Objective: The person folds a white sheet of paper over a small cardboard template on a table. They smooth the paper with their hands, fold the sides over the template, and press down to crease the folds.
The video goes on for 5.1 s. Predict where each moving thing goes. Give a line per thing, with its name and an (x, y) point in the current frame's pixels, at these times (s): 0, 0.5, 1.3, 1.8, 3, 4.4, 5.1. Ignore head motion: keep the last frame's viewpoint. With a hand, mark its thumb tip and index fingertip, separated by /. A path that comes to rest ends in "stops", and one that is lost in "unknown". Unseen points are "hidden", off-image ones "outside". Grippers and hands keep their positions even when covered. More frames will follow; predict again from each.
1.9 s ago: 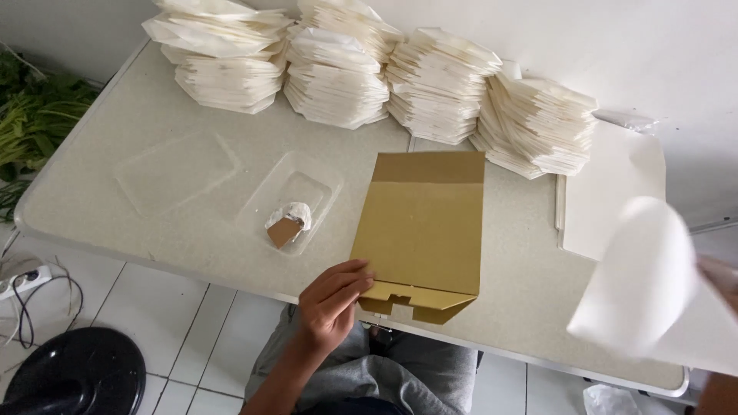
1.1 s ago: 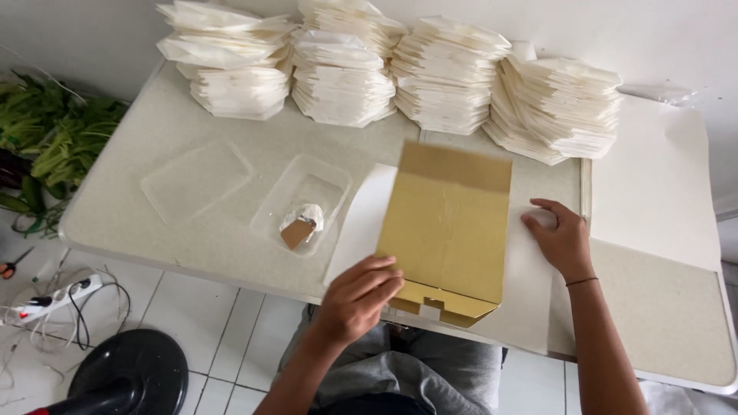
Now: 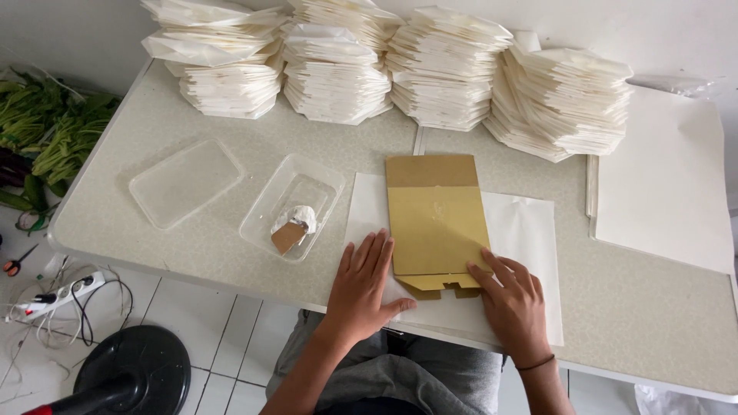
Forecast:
left hand: (416, 303)/(391, 239) (411, 298)/(387, 241) (391, 288)/(372, 235) (391, 288)/(372, 235) (395, 289)/(373, 239) (396, 286)/(376, 236) (381, 272)/(349, 235)
right hand: (491, 283)/(473, 266) (495, 291)/(478, 275) (477, 290)/(460, 270) (481, 291)/(464, 272) (463, 291)/(457, 265) (469, 292)/(459, 269) (453, 303)/(459, 269)

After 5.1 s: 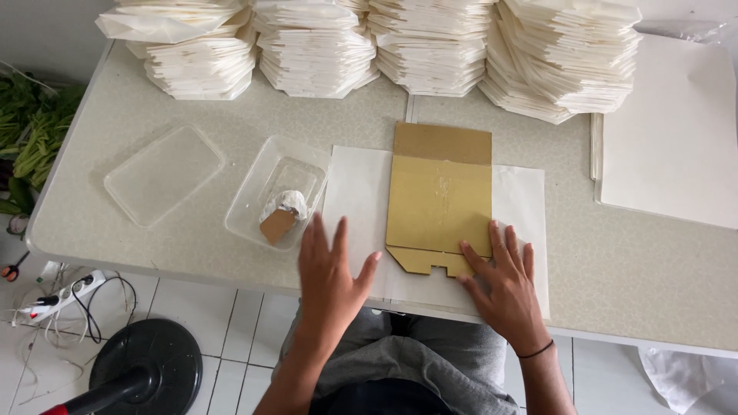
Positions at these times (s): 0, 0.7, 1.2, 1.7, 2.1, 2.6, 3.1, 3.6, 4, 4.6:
white paper sheet: (434, 232) (433, 231) (439, 231) (437, 232) (441, 229) (437, 230) (438, 229) (437, 226) (449, 234) (461, 229)
small brown cardboard glue spreader: (277, 225) (277, 225) (277, 225) (277, 225) (288, 209) (302, 189) (300, 185) (299, 187) (305, 183) (305, 183)
left hand: (379, 254)/(343, 218) (346, 256)/(324, 223) (326, 263)/(319, 245) (323, 260)/(322, 255) (325, 261)/(324, 259) (323, 260)/(321, 249) (326, 259)/(323, 246) (328, 260)/(324, 247) (364, 273)/(359, 262) (449, 275)/(449, 283)
right hand: (456, 279)/(461, 244) (458, 279)/(463, 246) (462, 277)/(464, 246) (292, 248)/(285, 241) (285, 229)/(280, 226) (297, 197)/(282, 188) (296, 193)/(281, 178) (288, 196)/(277, 178) (328, 168)/(329, 147) (439, 188)/(464, 154)

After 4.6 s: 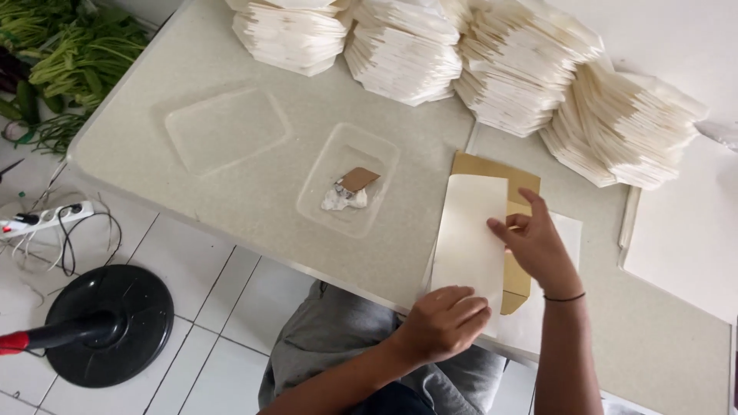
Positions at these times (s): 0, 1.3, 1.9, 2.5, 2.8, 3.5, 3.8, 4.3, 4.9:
left hand: (485, 305)/(485, 313) (440, 262)/(447, 228) (450, 267)/(450, 222) (449, 261)/(455, 227) (460, 241)/(458, 201) (468, 220)/(468, 186) (468, 224)/(472, 190) (474, 247)/(477, 198) (419, 296)/(461, 269)
right hand: (492, 221)/(518, 194) (484, 234)/(504, 209) (493, 258)/(521, 235) (474, 250)/(485, 230) (476, 251)/(490, 229) (472, 318)/(485, 262) (469, 311)/(480, 262) (472, 306)/(484, 260) (496, 298)/(484, 261)

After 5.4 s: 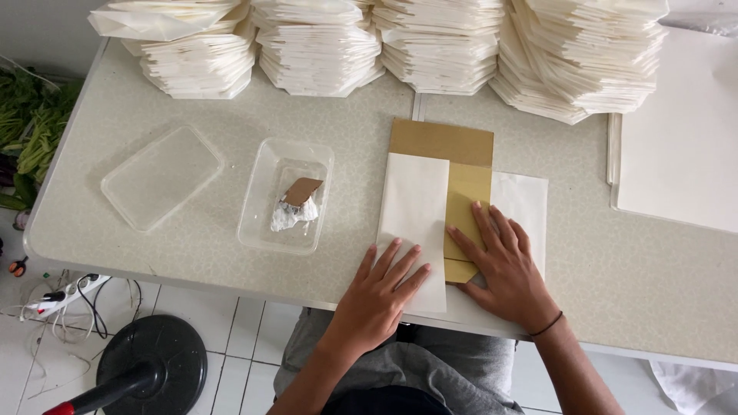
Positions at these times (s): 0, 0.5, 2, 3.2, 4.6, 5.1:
right hand: (454, 281)/(449, 228) (467, 275)/(452, 223) (447, 287)/(448, 206) (450, 182)/(459, 162) (451, 149)/(453, 121) (449, 291)/(453, 212)

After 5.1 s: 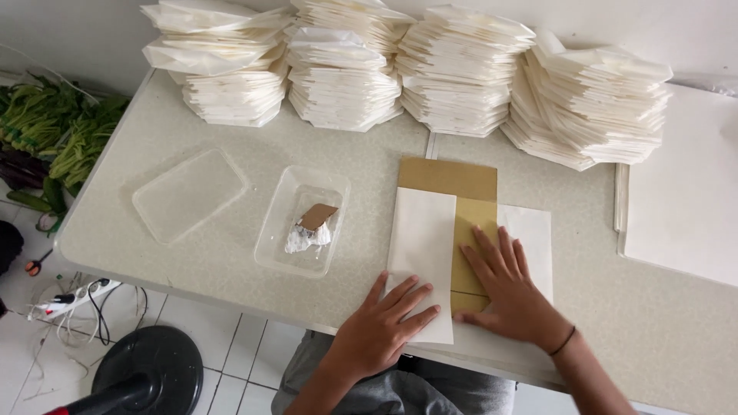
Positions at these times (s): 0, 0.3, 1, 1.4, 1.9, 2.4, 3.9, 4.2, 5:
left hand: (411, 329)/(437, 310) (407, 330)/(439, 311) (408, 329)/(440, 311) (409, 329)/(441, 310) (409, 329)/(441, 310) (406, 332)/(440, 311) (419, 338)/(447, 317) (414, 284)/(429, 260) (413, 228)/(413, 195)
right hand: (454, 324)/(462, 245) (450, 322)/(462, 252) (476, 229)/(484, 193) (469, 175)/(464, 161) (468, 176)/(462, 162) (466, 178)/(467, 164) (428, 216)/(417, 198) (422, 219)/(417, 204) (475, 170)/(460, 171)

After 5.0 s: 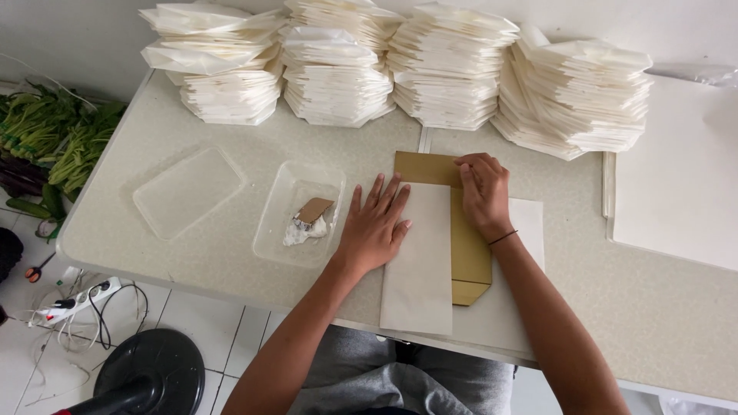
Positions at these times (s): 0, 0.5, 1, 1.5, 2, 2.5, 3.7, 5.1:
left hand: (409, 221)/(408, 189) (425, 230)/(423, 191) (427, 235)/(428, 195) (425, 244)/(432, 200) (419, 349)/(444, 295) (410, 322)/(437, 302) (405, 335)/(438, 316) (388, 324)/(430, 302)
right hand: (467, 164)/(453, 165) (471, 174)/(468, 161) (460, 321)/(471, 242) (457, 312)/(470, 240) (456, 313)/(468, 240) (456, 313)/(468, 240) (454, 306)/(467, 239) (455, 307)/(468, 239)

